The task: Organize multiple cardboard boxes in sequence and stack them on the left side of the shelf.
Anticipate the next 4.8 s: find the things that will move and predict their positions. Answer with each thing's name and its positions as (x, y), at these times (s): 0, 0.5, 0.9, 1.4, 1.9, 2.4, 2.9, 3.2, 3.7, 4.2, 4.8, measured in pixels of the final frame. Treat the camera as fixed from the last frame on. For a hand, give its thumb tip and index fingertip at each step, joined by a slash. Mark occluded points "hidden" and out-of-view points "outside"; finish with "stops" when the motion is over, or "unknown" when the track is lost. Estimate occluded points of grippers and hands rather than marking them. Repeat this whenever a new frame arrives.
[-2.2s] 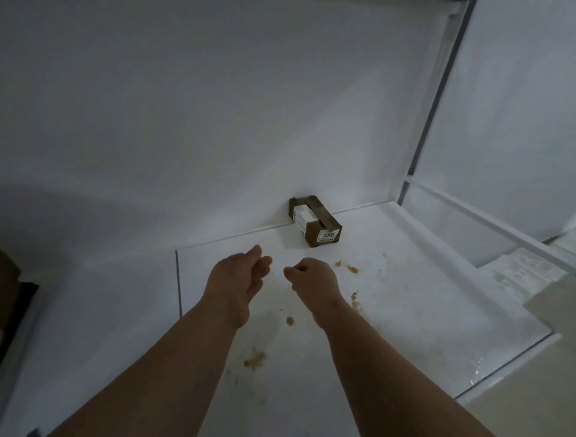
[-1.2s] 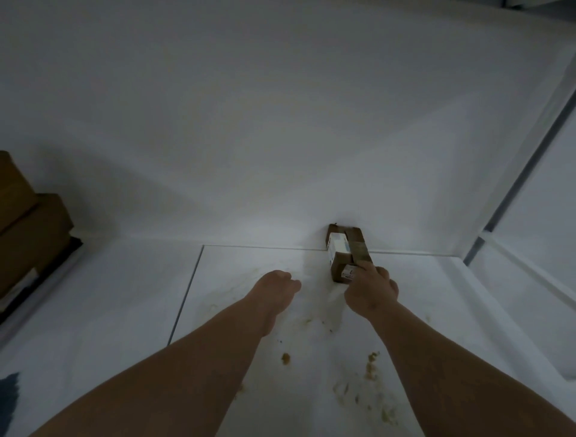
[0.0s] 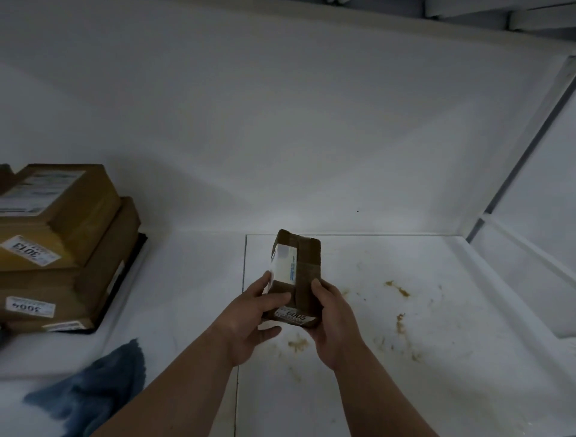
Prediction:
small cardboard box labeled 6005: (295, 278) (266, 286) (263, 295) (285, 340) (247, 330) (208, 336) (209, 319) (229, 337) (241, 337) (240, 333) (245, 342)
left hand: (290, 299)/(277, 273) (262, 311)/(244, 283) (242, 328)/(239, 294) (263, 343)/(268, 337) (211, 335)/(220, 341) (180, 382)/(181, 330) (195, 352)/(176, 315) (190, 340)/(181, 319) (215, 376)/(189, 320) (226, 364)/(188, 306) (203, 346)/(210, 324)
right hand: (311, 283)/(304, 278) (285, 292)/(281, 286) (272, 304)/(283, 290) (308, 332)/(303, 334) (258, 358)/(267, 332) (209, 385)/(211, 335) (198, 342)/(253, 307) (233, 343)/(235, 322) (255, 341)/(243, 315) (243, 332)/(244, 323) (275, 329)/(246, 324)

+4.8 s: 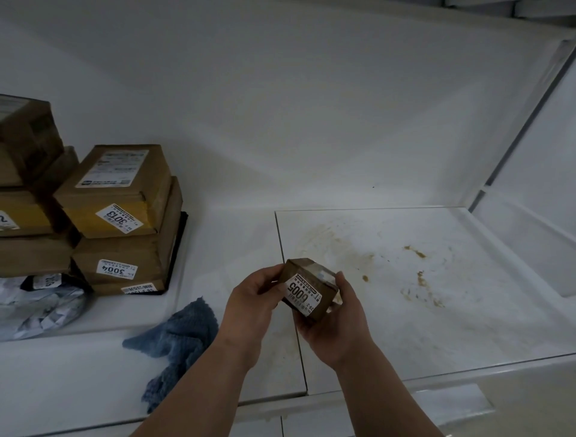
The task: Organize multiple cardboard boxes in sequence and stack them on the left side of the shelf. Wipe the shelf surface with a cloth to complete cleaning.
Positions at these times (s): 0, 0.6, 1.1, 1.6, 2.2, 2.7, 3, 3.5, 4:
small cardboard box labeled 6005: (309, 287) (292, 278) (229, 243) (118, 156) (93, 152) stops
blue cloth: (178, 345) (178, 345) (178, 345) (178, 345) (178, 345) (178, 345) (178, 345) (188, 372) (213, 354)
left hand: (282, 287)/(289, 268) (270, 282)/(270, 282) (198, 256)/(200, 259) (60, 168)/(76, 169) (50, 180)/(60, 158) (80, 236)/(90, 251) (114, 283)/(121, 275) (168, 354)/(182, 340) (194, 322)/(190, 327)
right hand: (335, 274)/(306, 274) (309, 270)/(293, 269) (229, 267)/(246, 246) (115, 168)/(140, 160) (75, 177)/(101, 147) (173, 231)/(167, 240) (189, 306)/(204, 280) (205, 339)/(207, 344) (240, 327)/(246, 307)

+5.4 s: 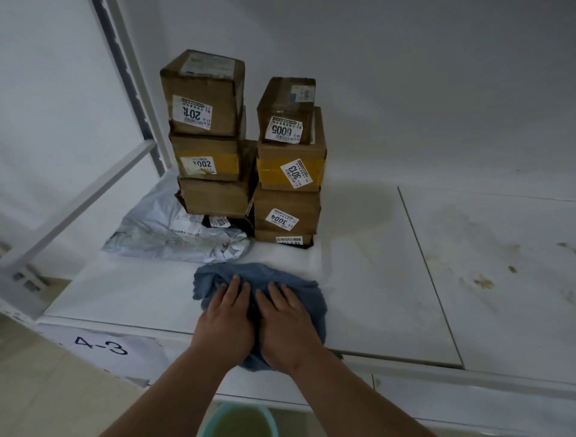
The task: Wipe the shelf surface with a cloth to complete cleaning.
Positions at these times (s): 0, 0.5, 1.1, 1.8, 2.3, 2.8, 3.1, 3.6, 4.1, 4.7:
blue cloth: (259, 305) (300, 311) (377, 346) (356, 288) (365, 252) (376, 272) (398, 300) (385, 317) (375, 298) (358, 248)
left hand: (255, 306)/(246, 280) (305, 317)/(300, 284) (378, 301)/(377, 302) (366, 294)/(359, 261) (364, 253)/(363, 232) (370, 279)/(374, 262) (389, 294)/(393, 301) (381, 323)/(372, 299) (385, 298)/(372, 268) (365, 255)/(353, 236)
right hand: (253, 321)/(257, 286) (305, 326)/(302, 292) (403, 301)/(397, 308) (355, 312)/(351, 271) (377, 259)/(372, 240) (396, 289)/(386, 262) (410, 317)/(400, 286) (400, 350)/(381, 306) (390, 317)/(382, 279) (364, 263)/(356, 236)

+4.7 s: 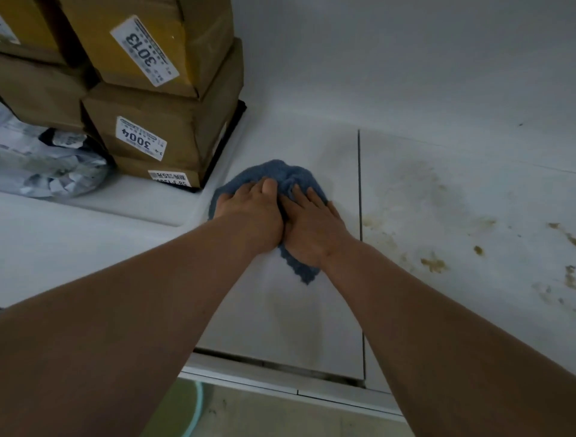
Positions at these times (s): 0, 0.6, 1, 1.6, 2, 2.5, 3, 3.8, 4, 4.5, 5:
blue cloth: (277, 203) (291, 156) (310, 139) (327, 140) (319, 181) (320, 274) (355, 343) (377, 309) (371, 282) (400, 243) (415, 281)
left hand: (279, 212)/(270, 185) (286, 168)/(283, 136) (309, 153)/(309, 128) (324, 157)/(326, 132) (324, 213)/(321, 165) (328, 306)/(320, 244) (335, 370)/(335, 351) (358, 336)/(360, 293) (359, 297)/(356, 261) (402, 257)/(397, 224) (409, 314)/(397, 284)
right hand: (277, 222)/(276, 185) (296, 170)/(291, 144) (311, 151)/(308, 129) (327, 154)/(333, 133) (317, 213)/(325, 170) (321, 318)/(323, 252) (363, 403)/(342, 342) (384, 363)/(367, 300) (375, 313)/(360, 267) (415, 258)/(393, 228) (426, 318)/(402, 272)

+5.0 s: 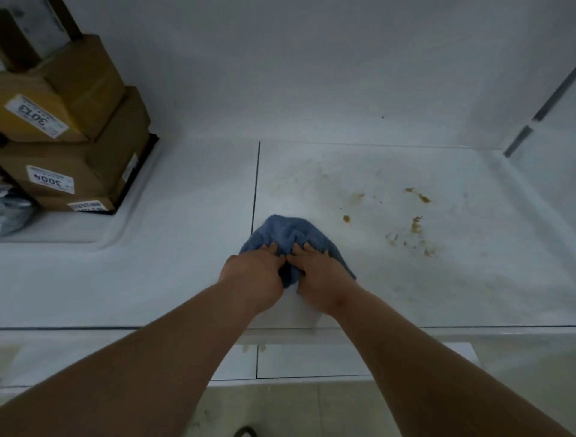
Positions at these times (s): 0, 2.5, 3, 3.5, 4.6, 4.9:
blue cloth: (290, 249) (299, 150) (309, 171) (326, 220) (349, 318) (351, 314)
left hand: (288, 274)/(284, 255) (290, 152)/(291, 143) (302, 179)/(302, 169) (318, 236)/(314, 215) (331, 315)/(327, 315) (338, 271)/(342, 279)
right hand: (295, 273)/(278, 244) (298, 157)/(298, 152) (315, 179)/(311, 177) (332, 236)/(319, 215) (367, 307)/(363, 314) (383, 280)/(362, 278)

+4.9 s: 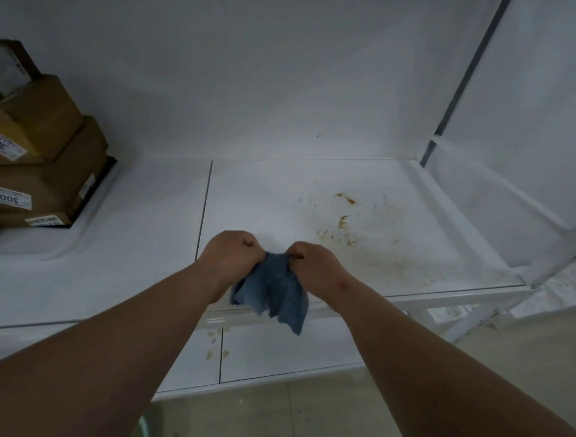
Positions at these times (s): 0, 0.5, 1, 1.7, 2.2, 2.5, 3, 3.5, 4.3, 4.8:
blue cloth: (272, 288) (255, 283) (260, 287) (271, 257) (271, 251) (267, 229) (257, 239) (239, 256) (269, 253) (286, 272)
left hand: (259, 254)/(262, 260) (272, 250)/(265, 249) (258, 288)/(253, 287) (266, 278)/(265, 263) (267, 276)/(272, 243) (266, 247)/(269, 227) (256, 224)/(262, 219) (211, 232)/(218, 222) (212, 256)/(221, 246) (219, 258)/(229, 245)
right hand: (296, 260)/(283, 262) (299, 228)/(290, 235) (265, 294)/(267, 299) (274, 279)/(267, 267) (269, 274)/(271, 243) (267, 251)/(266, 227) (257, 239)/(260, 218) (236, 269)/(221, 246) (251, 260)/(247, 239) (265, 277)/(263, 255)

